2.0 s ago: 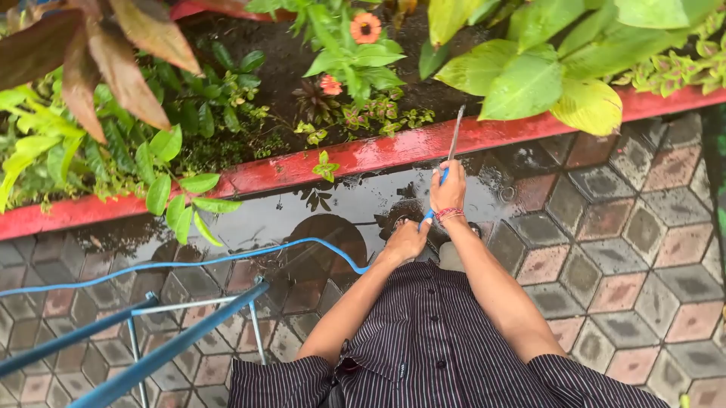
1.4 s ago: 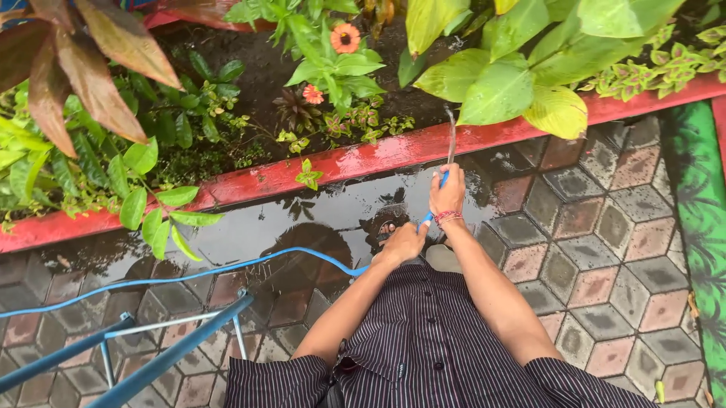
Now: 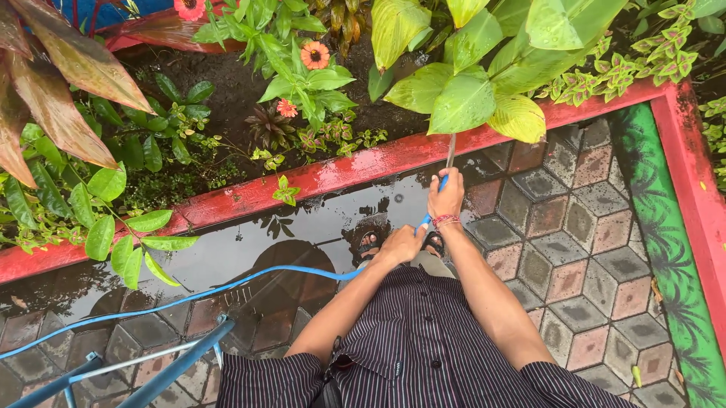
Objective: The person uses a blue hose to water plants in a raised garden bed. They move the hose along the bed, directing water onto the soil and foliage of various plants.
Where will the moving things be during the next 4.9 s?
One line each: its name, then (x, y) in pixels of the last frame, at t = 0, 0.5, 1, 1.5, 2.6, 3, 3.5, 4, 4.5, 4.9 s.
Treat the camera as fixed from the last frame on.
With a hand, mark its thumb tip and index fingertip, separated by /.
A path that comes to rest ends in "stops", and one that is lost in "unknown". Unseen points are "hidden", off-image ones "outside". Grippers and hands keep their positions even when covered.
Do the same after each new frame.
blue garden hose: (252, 275) (252, 275) (251, 277) (250, 279) (250, 288) (251, 294) (251, 299) (250, 301) stops
left hand: (424, 230)/(419, 251) (422, 230)/(419, 252) (420, 231)/(416, 252) (418, 232)/(416, 252) (418, 240)/(414, 259) (417, 245)/(415, 265) stops
right hand: (438, 178)/(443, 173) (437, 178)/(442, 173) (434, 178)/(440, 173) (433, 180)/(439, 176) (432, 186)/(437, 182) (432, 191)/(436, 186) stops

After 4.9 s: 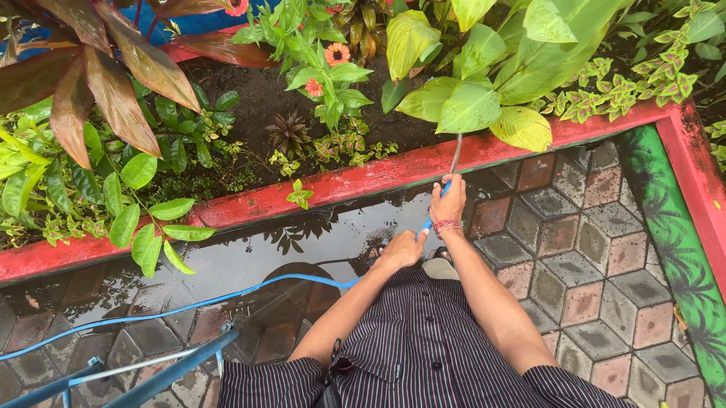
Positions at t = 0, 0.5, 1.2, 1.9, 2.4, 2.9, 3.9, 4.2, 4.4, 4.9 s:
left hand: (422, 232)/(419, 252) (423, 232)/(418, 248) (418, 231)/(413, 245) (415, 232)/(413, 250) (411, 235)/(410, 255) (413, 237)/(411, 256) (411, 238)/(409, 254) (408, 241)/(402, 256) (400, 237)/(399, 254) (398, 235)/(396, 249)
right hand: (439, 186)/(445, 180) (431, 189)/(442, 182) (437, 187)/(437, 182) (436, 193)/(436, 187) (431, 195)/(433, 188) (433, 197)/(437, 185) (430, 196)/(431, 185) (422, 196)/(424, 185) stops

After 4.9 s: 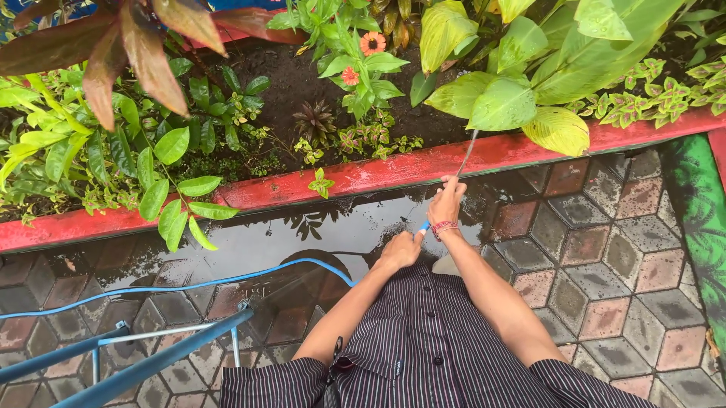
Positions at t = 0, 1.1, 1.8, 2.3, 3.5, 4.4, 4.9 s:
blue garden hose: (273, 269) (276, 268) (276, 267) (277, 264) (268, 253) (281, 248) (292, 255)
left hand: (417, 231)/(413, 245) (419, 227)/(415, 242) (419, 226)/(415, 242) (422, 220)/(420, 239) (429, 179)/(428, 203) (443, 177)/(443, 201) (462, 187)/(462, 211)
right hand: (440, 192)/(442, 181) (444, 189)/(448, 179) (445, 188)/(449, 178) (443, 170)/(444, 160) (456, 120)/(458, 109) (471, 114)/(472, 102) (482, 127)/(484, 114)

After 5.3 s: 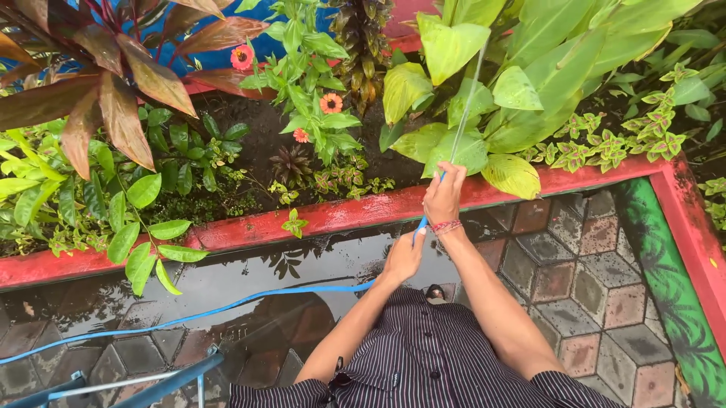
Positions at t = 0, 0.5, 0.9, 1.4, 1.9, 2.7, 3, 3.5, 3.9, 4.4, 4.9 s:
blue garden hose: (252, 297) (248, 298) (243, 295) (243, 295) (246, 298) (247, 292) (247, 287) (247, 282) (244, 287) stops
left hand: (422, 231)/(421, 251) (417, 234)/(417, 255) (412, 232)/(413, 252) (409, 233)/(411, 253) (408, 236)/(413, 253) (411, 233)/(412, 253) (413, 233)/(411, 254) (411, 233)/(409, 255) (402, 231)/(405, 251) stops

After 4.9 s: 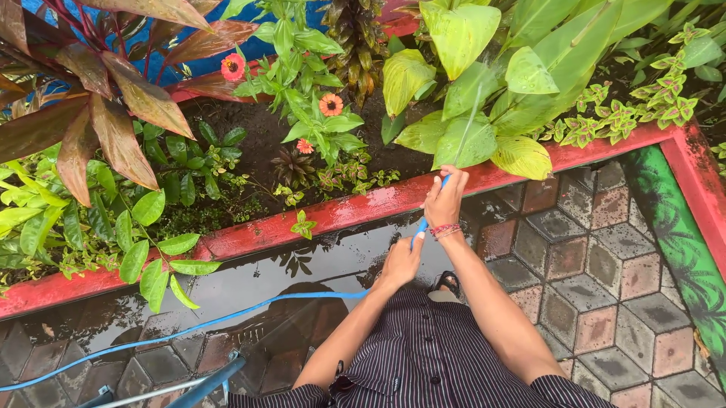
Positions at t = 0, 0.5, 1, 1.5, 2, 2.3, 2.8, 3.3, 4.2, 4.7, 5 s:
blue garden hose: (261, 304) (260, 304) (262, 297) (257, 292) (254, 297) (253, 291) (253, 280) (249, 284) (251, 286) (252, 277) (257, 274)
left hand: (417, 234)/(420, 256) (420, 235)/(420, 255) (433, 218)/(432, 243) (432, 207)/(431, 232) (425, 204)/(421, 231) (428, 197)/(424, 224) (431, 175)/(430, 205) (432, 158)/(428, 192) (420, 172)/(417, 203) (426, 161)/(425, 192) (443, 145)/(436, 179)
right hand: (438, 178)/(441, 168) (440, 176)/(443, 167) (458, 156)/(462, 147) (460, 137)/(468, 129) (447, 135)/(449, 125) (452, 129)/(455, 120) (464, 96)/(468, 86) (472, 67)/(480, 57) (446, 96)/(447, 84) (461, 83)/(460, 75) (488, 49)/(493, 41)

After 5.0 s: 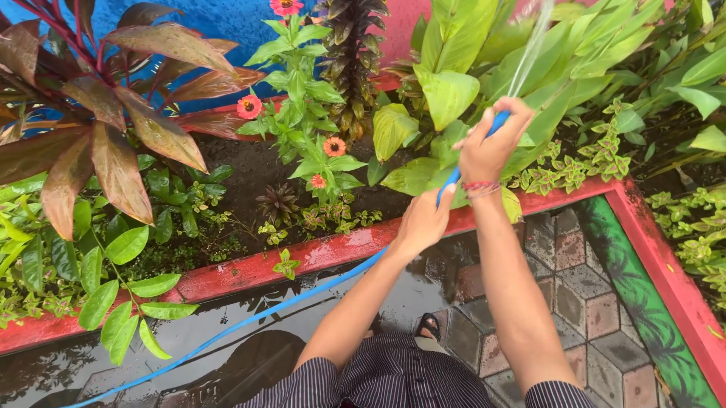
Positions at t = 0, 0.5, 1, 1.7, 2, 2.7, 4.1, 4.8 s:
blue garden hose: (268, 311) (285, 315) (325, 317) (365, 319) (405, 308) (389, 314) (310, 361) (401, 347)
left hand: (450, 187)/(443, 218) (462, 222)/(456, 248) (490, 238)/(486, 262) (501, 256)/(499, 279) (549, 242)/(546, 268) (510, 266)/(504, 287) (469, 323)/(467, 348) (562, 295)/(565, 320)
right hand: (492, 110)/(496, 104) (495, 163)/(500, 154) (523, 185)/(526, 178) (511, 203)/(512, 196) (561, 194)/(565, 189) (499, 219)/(502, 215) (463, 274)/(466, 264) (561, 240)/(566, 233)

